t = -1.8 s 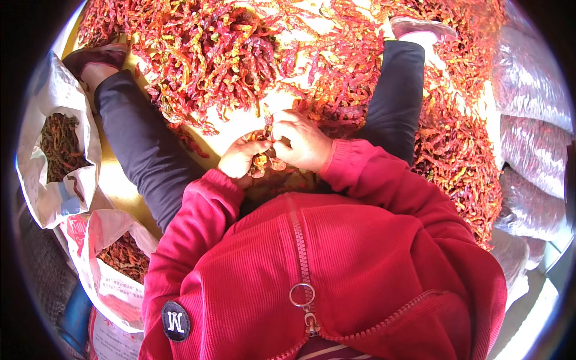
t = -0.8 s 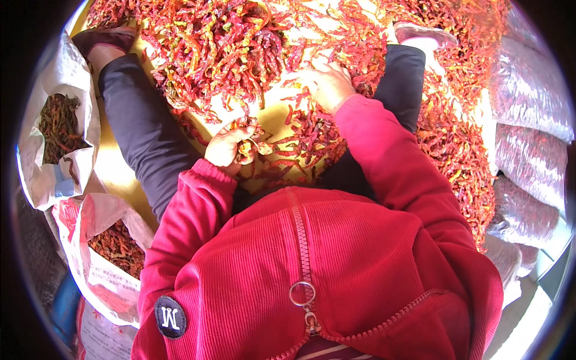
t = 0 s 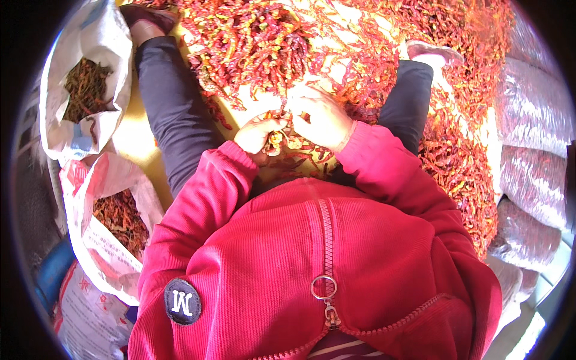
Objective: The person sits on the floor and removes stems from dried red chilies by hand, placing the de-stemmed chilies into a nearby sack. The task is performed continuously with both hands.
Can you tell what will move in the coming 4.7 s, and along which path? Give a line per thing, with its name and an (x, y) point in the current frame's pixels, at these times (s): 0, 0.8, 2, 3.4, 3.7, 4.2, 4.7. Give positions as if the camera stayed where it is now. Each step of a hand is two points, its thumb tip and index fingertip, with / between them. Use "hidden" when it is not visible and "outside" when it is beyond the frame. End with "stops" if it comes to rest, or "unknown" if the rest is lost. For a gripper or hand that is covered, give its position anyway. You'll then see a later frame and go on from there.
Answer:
bunch of pale dried chilies: (275, 137) (150, 214) hidden hidden hidden hidden hidden
left hand: (284, 119)/(287, 115) (138, 203)/(137, 199) (135, 188)/(137, 179) (200, 165)/(201, 161) (201, 163)/(203, 160) (204, 161)/(206, 156) (263, 128)/(277, 131)
right hand: (295, 115)/(297, 113) (293, 145)/(282, 138) (349, 140)/(341, 131) (377, 134)/(376, 132) (352, 144)/(348, 140) (307, 122)/(301, 118) (285, 136)/(277, 130)

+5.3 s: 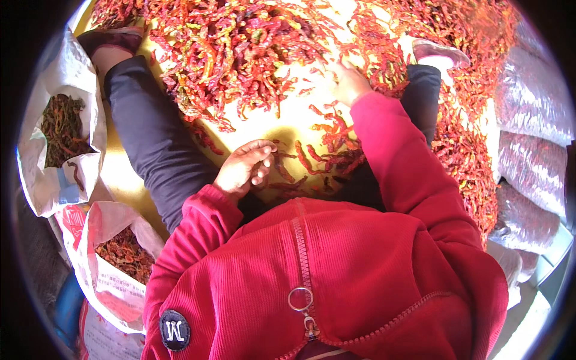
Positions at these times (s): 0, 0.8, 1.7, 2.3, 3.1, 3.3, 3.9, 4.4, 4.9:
greenish dried chili: hidden hidden hidden (298, 128) (159, 147) hidden hidden hidden hidden
left hand: (267, 148)/(273, 149) (268, 149)/(273, 148) (264, 142)/(268, 145) (262, 141)/(267, 145) (154, 164)/(161, 154) (63, 177)/(75, 158) (217, 153)/(226, 150) (217, 150)/(227, 147) (224, 148)/(234, 146)
right hand: (328, 81)/(328, 64) (290, 52)/(289, 27) (334, 158)/(331, 140) (309, 113)/(305, 110) (329, 165)/(324, 153) (344, 146)/(342, 138) (350, 106)/(351, 95) (368, 103)/(374, 85) (358, 83)/(358, 83)

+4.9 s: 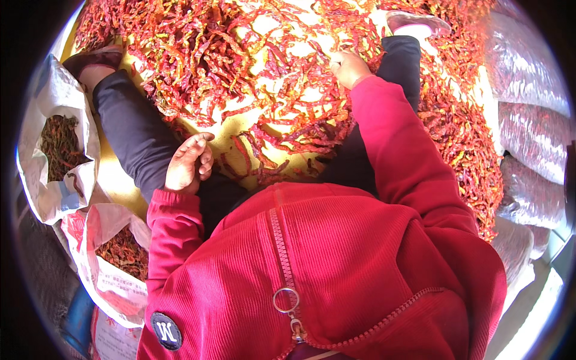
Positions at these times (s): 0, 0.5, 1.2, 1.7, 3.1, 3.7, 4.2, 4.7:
left hand: (200, 140)/(211, 137) (225, 142)/(232, 141) (235, 129)/(251, 134) (246, 135)/(257, 136) (253, 132)/(263, 127) (249, 124)/(258, 123) (250, 123)/(259, 122) (256, 125)/(262, 128)
right hand: (332, 62)/(333, 62) (331, 82)/(329, 72) (317, 82)/(319, 82) (284, 85)/(278, 76) (284, 44)/(288, 42) (270, 74)/(270, 73) (293, 33)/(293, 33) (271, 118)/(272, 122)

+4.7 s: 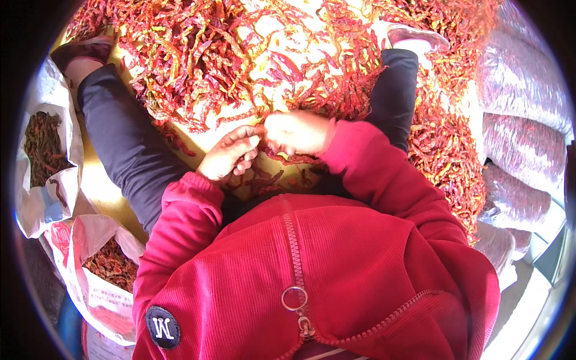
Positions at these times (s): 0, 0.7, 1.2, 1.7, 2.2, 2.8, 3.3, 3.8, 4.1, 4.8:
left hand: (255, 137)/(260, 140) (253, 144)/(255, 151) (240, 133)/(242, 136) (248, 139)/(254, 135) (259, 143)/(266, 142) (260, 146)/(268, 143) (250, 140)/(253, 144) (258, 149)/(260, 146) (257, 145)/(260, 142) (257, 135)/(264, 132)
right hand: (271, 131)/(271, 134) (260, 159)/(265, 154) (303, 122)/(295, 120) (300, 91)/(302, 89) (268, 147)/(270, 145) (281, 137)/(283, 131) (270, 119)/(259, 109) (253, 79)/(250, 70) (271, 82)/(265, 72) (265, 133)/(262, 130)

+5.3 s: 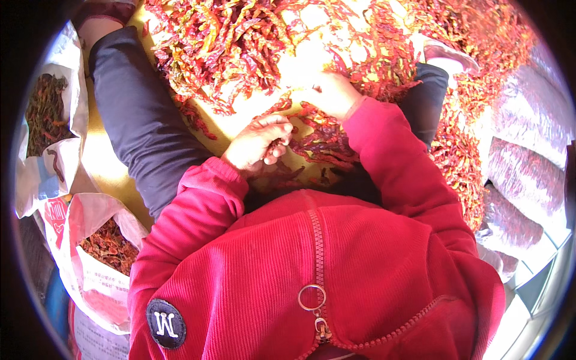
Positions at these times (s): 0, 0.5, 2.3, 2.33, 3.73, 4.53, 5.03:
small bunch of dried chilies: (275, 147) (281, 156) (278, 159) (277, 159) hidden (274, 127) (268, 129)
left hand: (287, 124)/(289, 128) (294, 134)/(298, 139) (296, 139)/(297, 144) (295, 140)/(296, 144) (297, 145)/(295, 152) (284, 112)/(286, 109) (277, 109)/(280, 118)
right hand: (302, 94)/(299, 88) (270, 98)/(258, 81) (316, 116)/(304, 106) (320, 118)/(308, 109) (311, 13)/(308, 5) (291, 110)/(293, 106) (295, 0)/outside

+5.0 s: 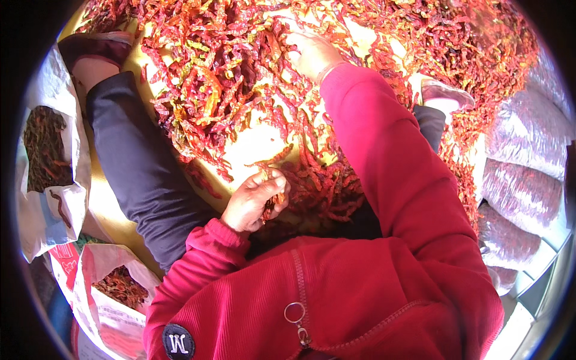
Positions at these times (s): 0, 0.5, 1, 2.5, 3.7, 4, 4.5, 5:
small bunch of dried chilies: (271, 196) (274, 192) (274, 189) (276, 186) (270, 207) (285, 210) (265, 217) (267, 235)
left hand: (279, 177)/(282, 185) (279, 172)/(288, 165) (281, 173)/(286, 172) (285, 177)/(286, 179) (294, 188)/(290, 196) (306, 213)/(295, 221) (282, 187)/(284, 198) (274, 206)/(279, 214)
right hand: (292, 49)/(291, 40) (330, 112)/(323, 114) (299, 166)/(298, 164) (299, 181)/(299, 180) (322, 105)/(318, 89) (247, 152)/(240, 142) (269, 144)/(263, 141) (288, 212)/(285, 209)

